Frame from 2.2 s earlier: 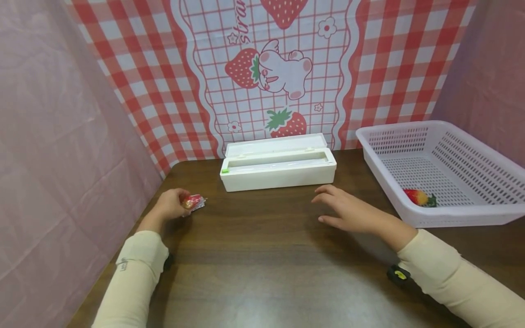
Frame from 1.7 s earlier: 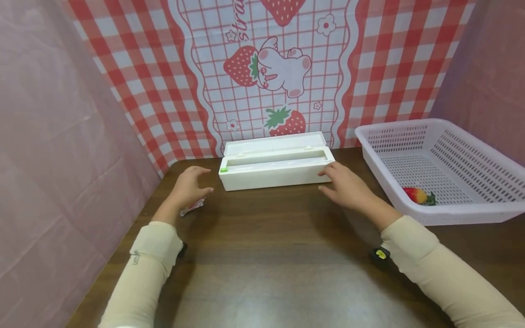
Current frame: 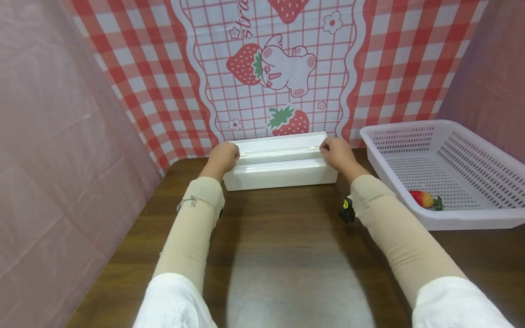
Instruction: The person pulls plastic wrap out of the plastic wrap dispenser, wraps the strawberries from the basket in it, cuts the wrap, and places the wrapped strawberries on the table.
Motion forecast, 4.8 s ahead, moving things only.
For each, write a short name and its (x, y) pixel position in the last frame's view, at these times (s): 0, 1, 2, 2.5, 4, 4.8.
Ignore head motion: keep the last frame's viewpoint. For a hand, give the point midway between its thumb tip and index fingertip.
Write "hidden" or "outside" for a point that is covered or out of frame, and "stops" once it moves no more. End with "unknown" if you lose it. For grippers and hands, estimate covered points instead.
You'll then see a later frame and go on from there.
sheet of clear plastic wrap: (280, 157) (280, 152) (280, 148) (280, 144) (279, 134) (278, 129)
left hand: (237, 159) (237, 152) (237, 142) (237, 134) (228, 117) (225, 104)
right hand: (326, 149) (328, 138) (331, 129) (332, 123) (332, 102) (332, 88)

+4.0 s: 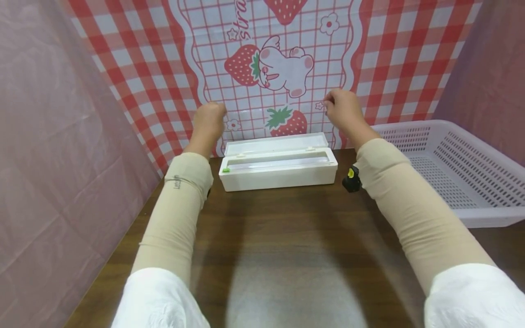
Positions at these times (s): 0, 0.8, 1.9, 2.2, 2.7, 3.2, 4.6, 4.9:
sheet of clear plastic wrap: (277, 135) (276, 130) (275, 122) (275, 120) (274, 116) (274, 112) (287, 139) (290, 166)
left hand: (226, 117) (224, 105) (219, 88) (218, 83) (216, 75) (213, 66) (225, 122) (233, 177)
right hand: (329, 103) (329, 89) (334, 71) (335, 65) (337, 56) (339, 48) (376, 100) (379, 157)

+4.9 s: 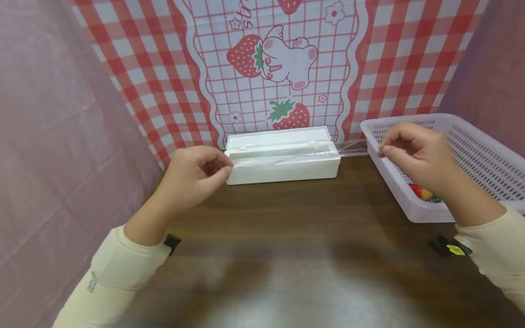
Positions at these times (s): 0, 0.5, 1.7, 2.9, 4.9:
sheet of clear plastic wrap: (294, 159) (292, 205) (287, 215) (289, 211) (289, 211)
left hand: (236, 169) (243, 244) (237, 272) (296, 239) (304, 241)
right hand: (384, 149) (374, 230) (359, 268) (388, 216) (418, 191)

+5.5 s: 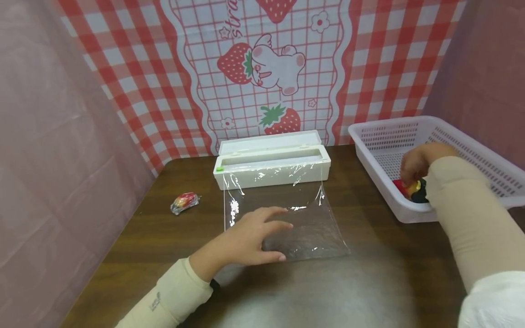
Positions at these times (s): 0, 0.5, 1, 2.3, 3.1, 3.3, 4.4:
red and yellow strawberry with green leaves: hidden hidden (416, 163) (362, 198) (311, 223) (299, 230) (280, 234)

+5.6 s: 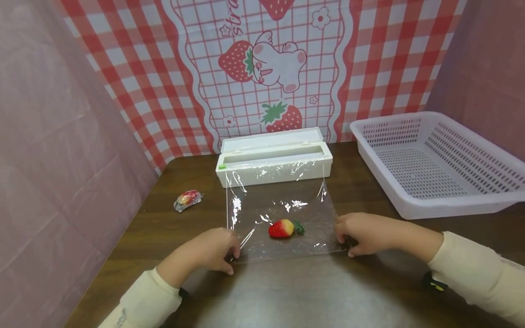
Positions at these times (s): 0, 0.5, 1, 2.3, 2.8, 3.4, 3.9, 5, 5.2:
red and yellow strawberry with green leaves: (284, 229) (284, 229) (284, 229) (284, 229) (284, 229) (284, 228) (284, 225) (283, 206) (281, 205)
sheet of clear plastic wrap: (283, 211) (281, 209) (282, 204) (282, 204) (282, 204) (280, 200) (279, 198) (279, 190) (278, 188)
left hand: (239, 264) (237, 258) (236, 255) (238, 231) (237, 228) (276, 234) (279, 227) (279, 210) (277, 209)
right hand: (349, 248) (348, 238) (345, 221) (341, 219) (344, 210) (307, 228) (305, 223) (300, 209) (300, 205)

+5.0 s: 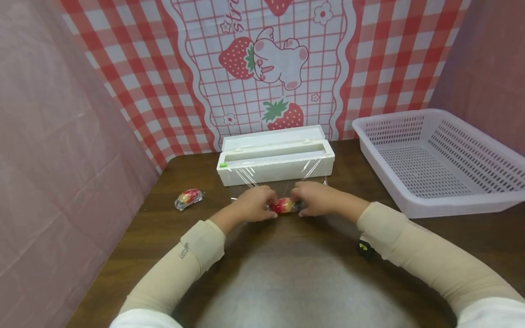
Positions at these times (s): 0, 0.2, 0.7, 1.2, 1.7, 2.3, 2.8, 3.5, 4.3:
red and yellow strawberry with green leaves: (284, 205) (283, 204) (282, 196) (279, 191) (280, 189) (279, 188) (276, 191) hidden hidden
sheet of clear plastic wrap: (280, 189) (279, 187) (279, 181) (279, 183) (277, 185) (270, 189) (262, 191) stops
left hand: (280, 209) (278, 208) (277, 194) (275, 188) (281, 186) (255, 164) (233, 163) (232, 166) (232, 169)
right hand: (301, 208) (301, 204) (298, 190) (290, 188) (289, 184) (288, 184) (273, 176) (235, 164) (230, 170)

